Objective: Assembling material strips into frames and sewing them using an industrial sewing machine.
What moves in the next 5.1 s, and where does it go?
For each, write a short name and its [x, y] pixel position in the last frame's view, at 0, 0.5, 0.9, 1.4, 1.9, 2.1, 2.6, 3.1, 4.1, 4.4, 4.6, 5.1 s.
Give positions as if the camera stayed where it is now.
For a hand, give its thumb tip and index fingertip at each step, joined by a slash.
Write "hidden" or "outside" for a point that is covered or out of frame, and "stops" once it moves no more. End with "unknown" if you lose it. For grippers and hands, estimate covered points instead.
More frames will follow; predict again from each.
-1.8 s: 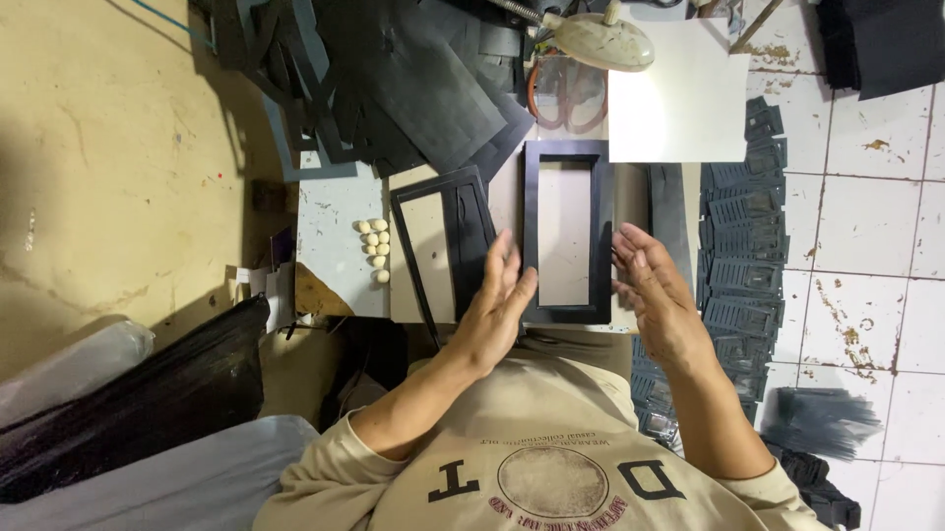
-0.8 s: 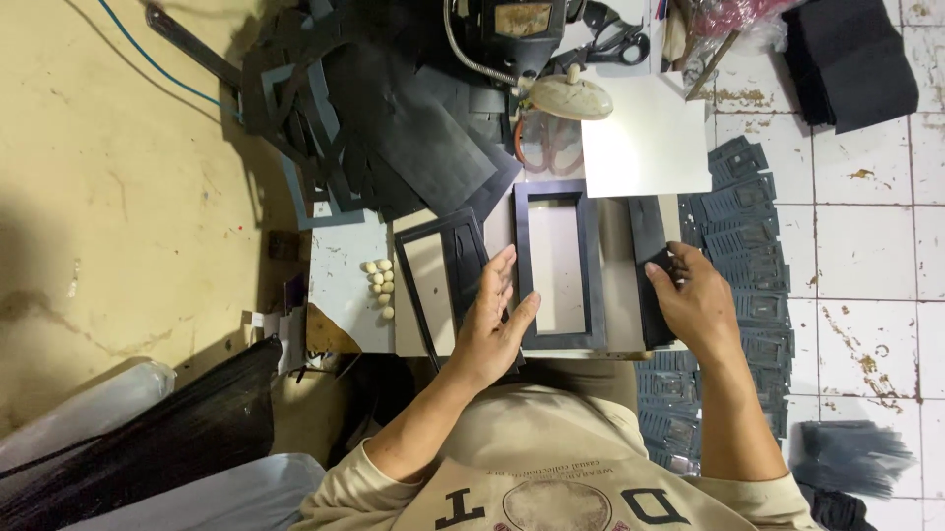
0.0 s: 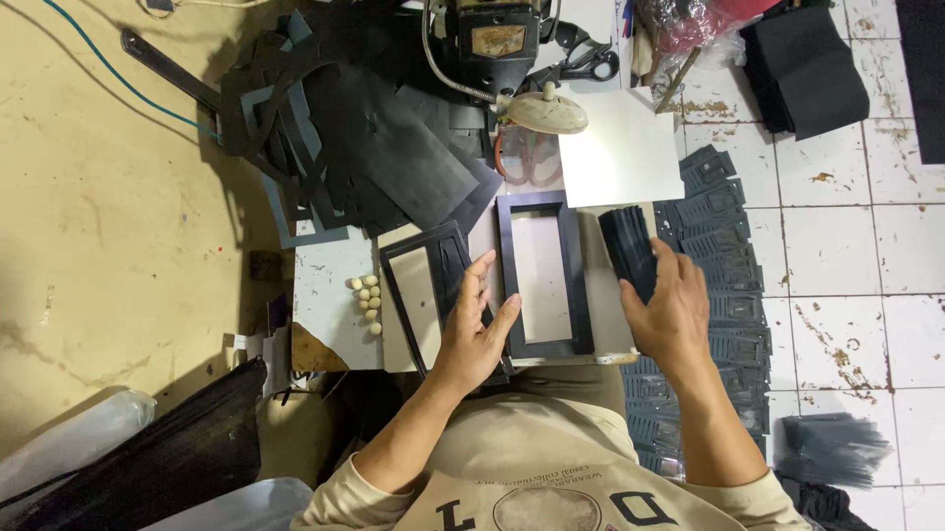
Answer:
stack of black strips: [633, 263] [624, 269] [767, 201] [684, 147] outside outside [581, 13] [587, 14] [587, 14] [587, 14] [587, 14] [582, 20]
left hand: [521, 298]/[495, 247] [518, 296]/[498, 251] [513, 293]/[497, 253] [517, 279]/[506, 241] [556, 198]/[521, 158] [561, 178]/[547, 150] [561, 190]/[549, 160] [477, 244]/[455, 207] [489, 274]/[452, 230] [479, 268]/[447, 223] stops
right hand: [625, 285]/[658, 242] [624, 293]/[649, 257] [766, 204]/[776, 169] [685, 139]/[676, 132] outside outside outside/[595, 11] [754, 122]/[750, 127] [708, 106]/[702, 95] [631, 30]/[632, 24] [609, 34]/[610, 29] [591, 49]/[597, 32]

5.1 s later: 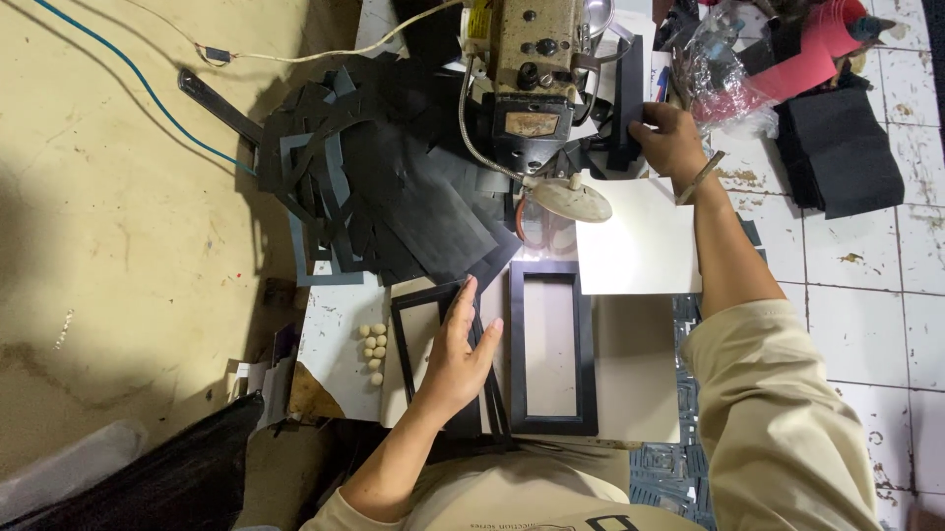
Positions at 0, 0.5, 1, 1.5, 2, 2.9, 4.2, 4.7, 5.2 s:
black cut-out frame piece: hidden hidden hidden hidden [434, 185] [421, 210] [477, 352] [470, 362] [459, 383]
left hand: [500, 324]/[474, 278] [497, 329]/[471, 282] [494, 319]/[478, 275] [386, 206]/[365, 191] [347, 162]/[340, 150] [385, 179]/[356, 146] [476, 334]/[482, 338] [481, 335]/[483, 350] [471, 337]/[465, 353]
right hand: [631, 123]/[638, 108] [653, 69]/[664, 32] [632, 67]/[624, 52] [843, 130]/[830, 126] [604, 340]/[595, 326] [461, 206]/[463, 185] [499, 310]/[500, 301] [518, 323]/[522, 324] [475, 339]/[478, 346]

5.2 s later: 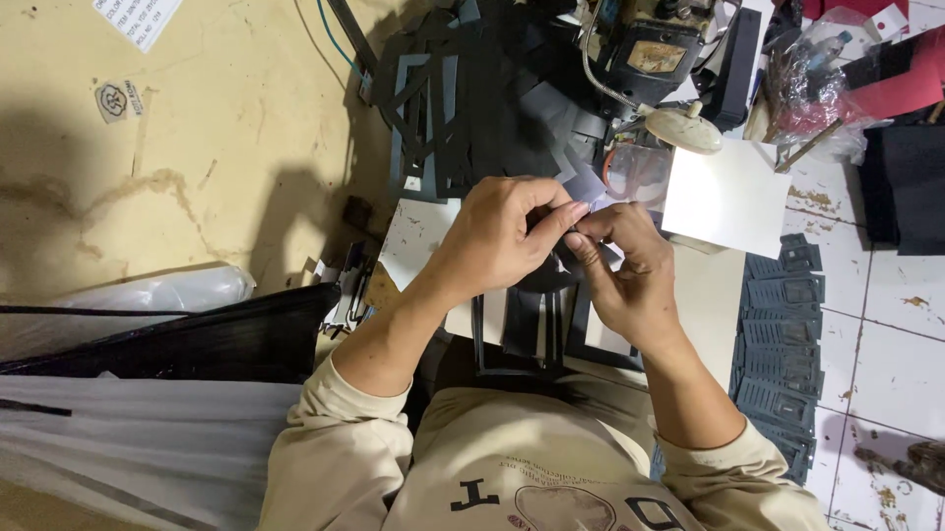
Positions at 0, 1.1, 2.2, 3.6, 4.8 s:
black cut-out frame piece: [552, 258] [535, 262] [545, 269] [553, 277] [516, 211]
smaller black frame piece: hidden hidden hidden [580, 269] [574, 241]
left hand: [578, 211]/[565, 230] [539, 218]/[544, 230] [554, 225]/[550, 249] [539, 236]/[546, 257] [481, 237]/[474, 238]
right hand: [567, 232]/[569, 239] [548, 255]/[556, 257] [556, 256]/[565, 255] [592, 227]/[647, 163] [767, 221]/[666, 177]

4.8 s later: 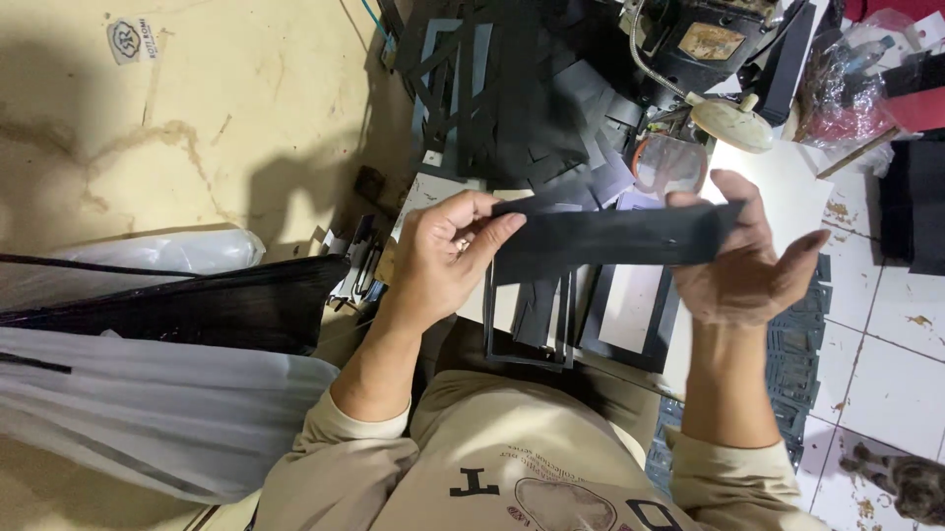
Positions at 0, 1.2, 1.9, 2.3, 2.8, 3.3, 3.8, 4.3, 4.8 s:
black cut-out frame piece: [554, 199] [557, 268] [602, 211] [593, 220] [650, 276] [643, 276] [646, 262] stops
smaller black frame piece: [613, 236] [577, 285] [599, 271] [689, 300] [671, 369] [668, 344] [694, 352] [585, 296] [590, 279]
left hand: [515, 224]/[507, 224] [564, 177]/[563, 198] [566, 226]/[565, 230] [563, 235]/[570, 225] [632, 208]/[627, 210] [634, 212]/[622, 194] [626, 252]/[615, 184] [577, 277]/[566, 282] [453, 185]/[462, 195]
right hand: [823, 233]/[719, 177] [564, 274]/[556, 261] [589, 259]/[596, 258] [682, 301]/[692, 293] [663, 354]/[664, 351] [663, 322]/[664, 320] [688, 334]/[687, 328] [598, 281]/[591, 282] [602, 249]/[600, 249]

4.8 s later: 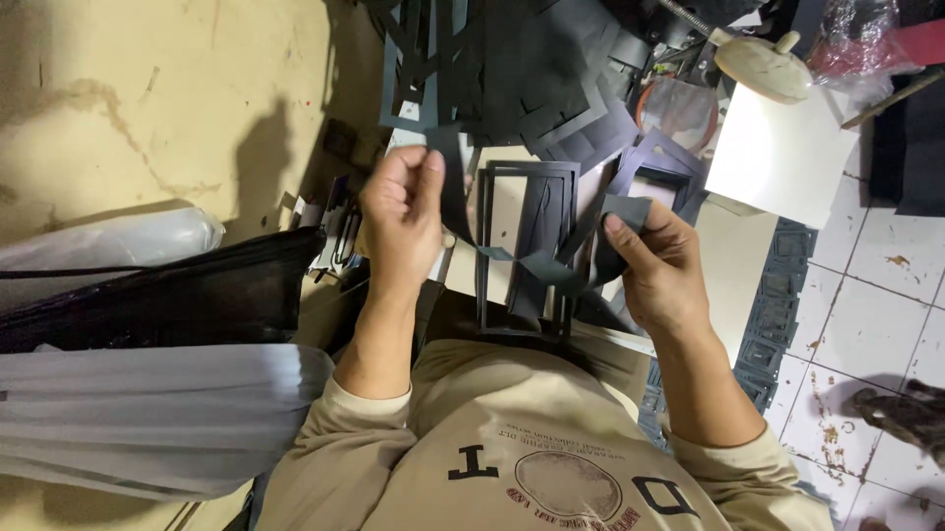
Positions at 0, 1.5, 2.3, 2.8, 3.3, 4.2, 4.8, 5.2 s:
smaller black frame piece: [598, 251] [655, 250] [661, 249] [675, 246] [659, 246] stops
black strip: [452, 192] [523, 225] [536, 240] [547, 229] [547, 229] [516, 225] [525, 217] [552, 234]
left hand: [445, 150]/[455, 162] [515, 213]/[516, 171] [546, 228]/[519, 182] [601, 228]/[589, 193] [631, 199]/[618, 190] [519, 207]/[503, 204] [525, 206]/[513, 212] [564, 246]/[541, 225]
right hand: [613, 217]/[610, 218] [637, 339]/[633, 323] [629, 337]/[626, 320] [634, 335]/[627, 323] [654, 272]/[695, 258] [658, 267]/[702, 240] [678, 266]/[708, 243] [660, 267]/[706, 243]

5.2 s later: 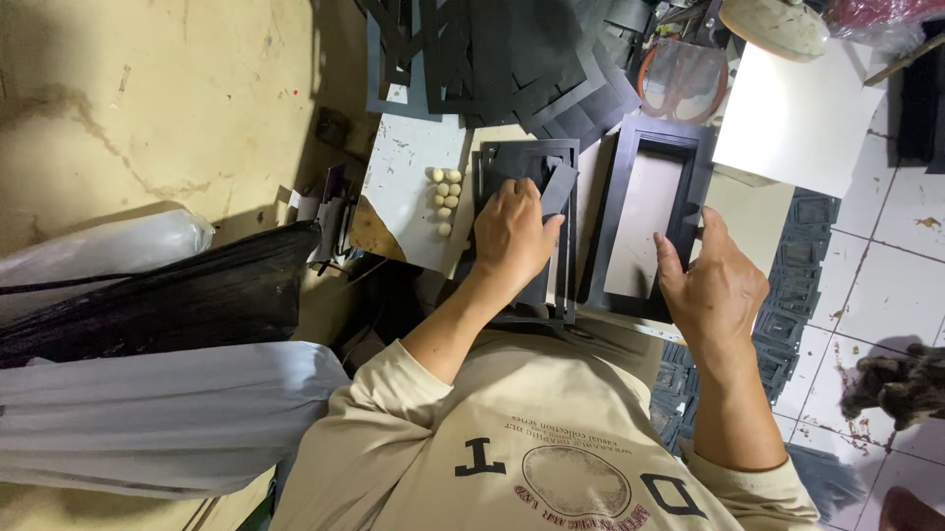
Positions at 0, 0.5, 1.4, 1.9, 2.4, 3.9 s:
black strip: [543, 209] [528, 203] [534, 201] [614, 209] [639, 212] [584, 217]
left hand: [558, 222]/[534, 201] [541, 208]/[507, 194] [525, 180]/[526, 173] [525, 204]/[508, 190] [514, 211]/[508, 198] [541, 219]/[539, 214]
right hand: [658, 238]/[705, 210] [678, 232]/[726, 200] [598, 249]/[611, 224] [612, 227]/[621, 234] [627, 229]/[636, 231] [583, 222]/[585, 221]

